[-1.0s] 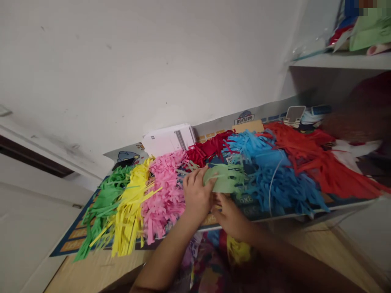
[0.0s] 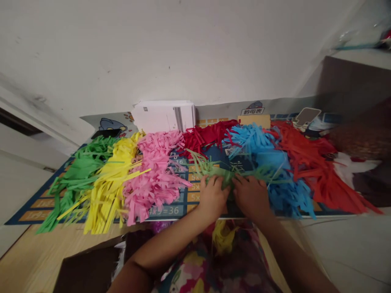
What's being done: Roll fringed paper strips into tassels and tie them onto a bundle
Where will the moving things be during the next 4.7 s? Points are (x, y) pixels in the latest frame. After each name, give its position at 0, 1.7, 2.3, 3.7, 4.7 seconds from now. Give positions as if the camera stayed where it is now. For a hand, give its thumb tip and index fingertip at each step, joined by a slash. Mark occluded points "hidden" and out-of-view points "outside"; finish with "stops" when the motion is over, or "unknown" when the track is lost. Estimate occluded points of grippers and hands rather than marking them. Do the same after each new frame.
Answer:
light green fringed paper strip: (231, 177) (225, 186) (223, 187) (219, 190) (218, 192)
left hand: (228, 190)/(230, 188) (221, 201)/(220, 191) (216, 203)/(221, 199) (245, 197)/(251, 181) (207, 193)/(203, 199)
right hand: (236, 186)/(232, 180) (229, 192)/(231, 195) (229, 191)/(229, 195) (233, 196)/(230, 200) (223, 184)/(231, 189)

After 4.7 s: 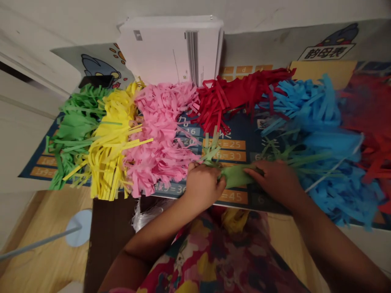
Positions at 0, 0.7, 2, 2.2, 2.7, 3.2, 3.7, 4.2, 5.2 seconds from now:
left hand: (222, 177)/(217, 181) (228, 178)/(233, 171) (233, 189)/(217, 183) (225, 181)/(219, 180) (222, 180)/(217, 177) (221, 169)/(215, 172) (229, 182)/(227, 176) (224, 179)/(222, 178) (221, 173)/(223, 172)
right hand: (245, 168)/(252, 173) (247, 165)/(253, 165) (249, 176)/(247, 177) (251, 177)/(250, 179) (254, 179)/(252, 182) (250, 171)/(256, 179) (245, 179)/(246, 182) (254, 181)/(245, 179) (254, 172)/(250, 173)

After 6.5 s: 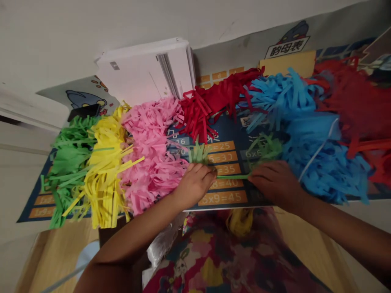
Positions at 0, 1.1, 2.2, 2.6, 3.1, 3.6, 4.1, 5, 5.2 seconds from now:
light green fringed paper strip: (233, 177) (233, 177) (244, 259) (239, 239) (230, 212) (218, 215) (214, 223) (237, 221) (238, 223)
left hand: (216, 179)/(216, 176) (221, 183)/(227, 178) (231, 212)/(235, 209) (232, 203)/(236, 201) (229, 187)/(228, 188) (219, 181)/(213, 178) (219, 182)/(220, 178) (238, 198)/(239, 195) (240, 200)/(240, 195)
right hand: (254, 179)/(248, 180) (246, 176)/(240, 175) (235, 220)/(238, 215) (235, 200)/(237, 192) (229, 182)/(231, 187) (263, 125)/(262, 127) unknown

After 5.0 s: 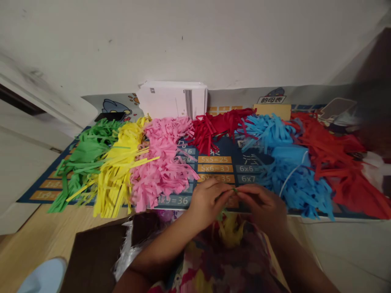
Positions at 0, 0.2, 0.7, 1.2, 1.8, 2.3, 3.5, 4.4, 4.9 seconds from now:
light green fringed paper strip: (230, 210) (231, 212) (228, 208) (229, 202) (228, 206) (235, 215) (227, 204) (219, 220) (225, 250)
thin white string: (291, 173) (291, 173) (291, 173) (291, 173) (291, 173) (291, 173) (289, 176) (233, 189) hidden
left hand: (232, 190)/(233, 190) (234, 191)/(234, 190) (235, 191)/(237, 192) (231, 193)/(233, 193) (236, 198)/(236, 198) (237, 198)/(242, 199) (229, 182)/(231, 186) (229, 190)/(221, 190) (232, 221)/(236, 213)
right hand: (240, 192)/(236, 191) (239, 193)/(235, 191) (242, 193)/(236, 192) (239, 192)/(236, 195) (240, 195)/(235, 196) (245, 198)/(240, 195) (310, 152)/(309, 155) (231, 190)/(228, 197) (233, 218)/(232, 222)

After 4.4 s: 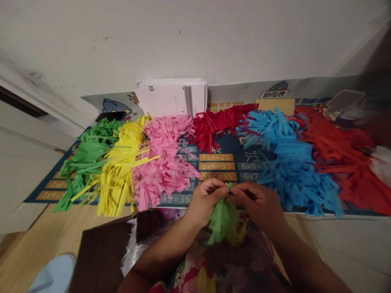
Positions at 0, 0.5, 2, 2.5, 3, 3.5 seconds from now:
light green fringed paper strip: (221, 218) (228, 248) outside outside outside (223, 284)
bundle of multicolored paper tassels: (236, 230) (236, 230) (237, 267) (259, 241) outside (251, 269)
thin white string: (235, 187) hidden outside (329, 292) outside outside
left hand: (230, 188)/(223, 188) (235, 220)/(238, 211) outside (227, 252)/(226, 251) outside/(186, 278) outside/(94, 274)
right hand: (232, 188)/(230, 195) (235, 217)/(234, 220) unknown

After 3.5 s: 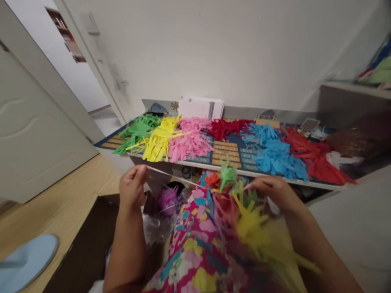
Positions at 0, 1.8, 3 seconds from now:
light green fringed paper strip: (228, 177) (217, 183) (228, 172)
bundle of multicolored paper tassels: (244, 213) (221, 216) (255, 213)
thin white string: (174, 177) (250, 217) hidden
left hand: (149, 168)/(153, 171) (235, 208)/(231, 207) (213, 179)/(219, 174)
right hand: (248, 186)/(249, 195) (251, 209)/(248, 202) (246, 183)/(247, 189)

